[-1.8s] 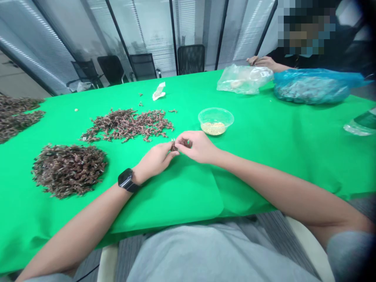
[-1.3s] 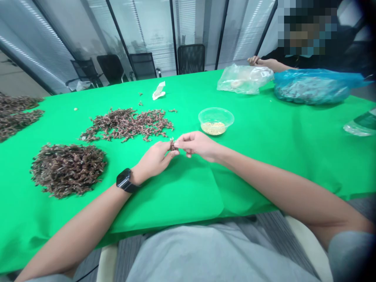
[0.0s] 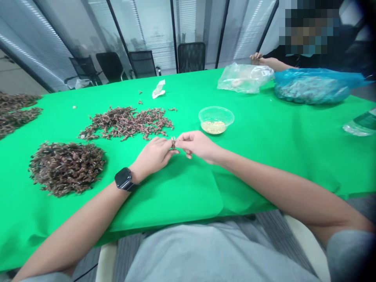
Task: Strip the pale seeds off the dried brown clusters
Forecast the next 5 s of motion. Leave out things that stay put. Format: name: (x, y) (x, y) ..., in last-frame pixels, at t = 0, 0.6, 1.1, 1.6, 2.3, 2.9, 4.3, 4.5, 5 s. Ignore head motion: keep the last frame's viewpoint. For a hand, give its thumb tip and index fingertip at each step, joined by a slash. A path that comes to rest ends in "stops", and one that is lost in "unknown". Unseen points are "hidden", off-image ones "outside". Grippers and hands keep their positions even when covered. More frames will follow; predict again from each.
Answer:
left hand: (177, 152)/(173, 152) (178, 151)/(175, 152) (178, 151)/(173, 152) (179, 154)/(177, 155) (178, 151)/(176, 154) (180, 153)/(178, 155) (173, 141)/(177, 145) (170, 137)/(179, 140) (170, 139)/(170, 139)

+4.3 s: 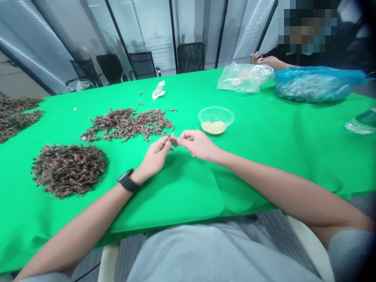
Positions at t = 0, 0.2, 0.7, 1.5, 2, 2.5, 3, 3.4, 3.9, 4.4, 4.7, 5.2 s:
left hand: (173, 142)/(178, 145) (171, 138)/(179, 140) (170, 140)/(170, 140) (170, 144)/(171, 144) (170, 143)/(170, 145) (172, 145)/(170, 145) (171, 142)/(171, 147) (170, 145)/(164, 148) (172, 147)/(169, 150) (172, 146)/(170, 151) (171, 146)/(170, 152) (171, 144)/(172, 148)
right hand: (176, 142)/(180, 147) (173, 144)/(176, 151) (171, 147)/(178, 152) (175, 145)/(179, 152) (174, 153)/(180, 160) (174, 149)/(179, 155) (174, 153)/(179, 160) (175, 155)/(181, 162) (172, 155)/(178, 161) (172, 154)/(178, 160) (174, 151)/(178, 157) (174, 149)/(179, 154)

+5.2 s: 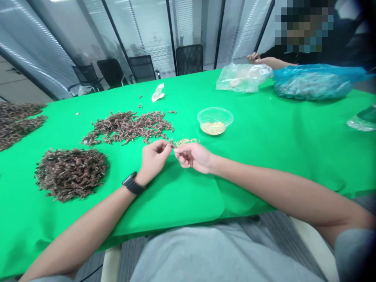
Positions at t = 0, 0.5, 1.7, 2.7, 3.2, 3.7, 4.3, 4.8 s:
left hand: (171, 146)/(172, 150) (174, 145)/(172, 147) (170, 147)/(164, 148) (172, 150)/(171, 147) (172, 145)/(170, 147) (169, 146)/(165, 146) (172, 148)/(171, 149) (170, 150)/(170, 149)
right hand: (174, 151)/(179, 156) (174, 152)/(178, 158) (174, 156)/(180, 162) (176, 150)/(181, 155) (175, 150)/(181, 156) (174, 155)/(180, 161) (174, 153)/(179, 158) (177, 149)/(186, 151)

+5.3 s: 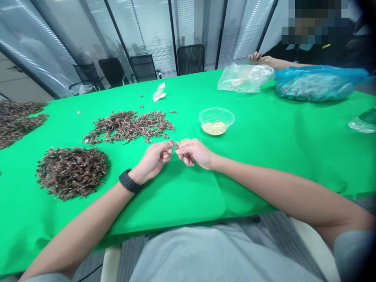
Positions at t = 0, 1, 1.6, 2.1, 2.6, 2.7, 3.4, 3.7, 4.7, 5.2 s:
dried brown seed cluster: (175, 145) (174, 147) (175, 146) (174, 147) (175, 145) (175, 145) (175, 145) (175, 145) (175, 145) (182, 136)
left hand: (174, 144)/(171, 149) (171, 153)/(171, 151) (171, 146)/(168, 147) (174, 147)/(172, 149) (175, 147)/(173, 144) (174, 149)/(172, 146) (174, 144)/(173, 148) (175, 142)/(173, 148) (174, 146)/(173, 147) (175, 146)/(173, 144)
right hand: (175, 152)/(182, 158) (178, 150)/(187, 153) (176, 155)/(182, 161) (175, 155)/(182, 160) (177, 150)/(183, 155) (177, 150)/(183, 155) (177, 149)/(184, 154) (177, 150)/(183, 156) (176, 151)/(183, 156) (178, 142)/(183, 150)

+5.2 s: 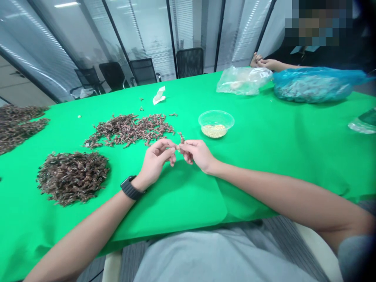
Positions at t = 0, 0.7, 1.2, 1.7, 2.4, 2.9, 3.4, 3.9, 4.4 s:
dried brown seed cluster: (182, 139) (182, 139) (181, 140) (181, 140) (176, 144) (175, 146) stops
left hand: (176, 150)/(174, 148) (181, 159)/(178, 159) (181, 160)/(180, 161) (178, 154)/(180, 159) (176, 148)/(172, 141) (176, 149)/(174, 145) (172, 147)/(172, 152) (173, 151)/(173, 153) (173, 151)/(172, 153)
right hand: (179, 145)/(183, 153) (178, 145)/(183, 154) (178, 145)/(183, 155) (177, 146)/(184, 156) (172, 152)/(180, 161) (172, 154)/(175, 156) (178, 151)/(179, 154) (183, 147)/(179, 151) (180, 147)/(174, 149)

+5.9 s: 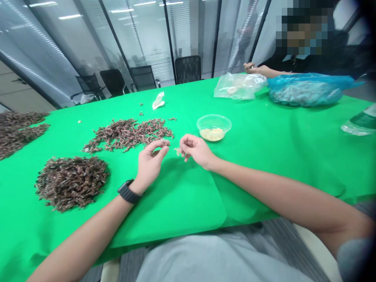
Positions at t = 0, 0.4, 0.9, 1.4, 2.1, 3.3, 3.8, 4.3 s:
left hand: (170, 148)/(169, 145) (170, 149)/(168, 147) (173, 151)/(171, 150) (176, 153)/(174, 151) (178, 155)/(179, 145) (180, 157)/(181, 145) (177, 159)/(179, 146) (168, 158)/(176, 146)
right hand: (178, 148)/(181, 148) (179, 152)/(182, 150) (180, 152)/(182, 150) (177, 150)/(178, 152) (177, 155)/(177, 156) (179, 154)/(182, 159) (179, 154)/(182, 159) (177, 155)/(179, 161)

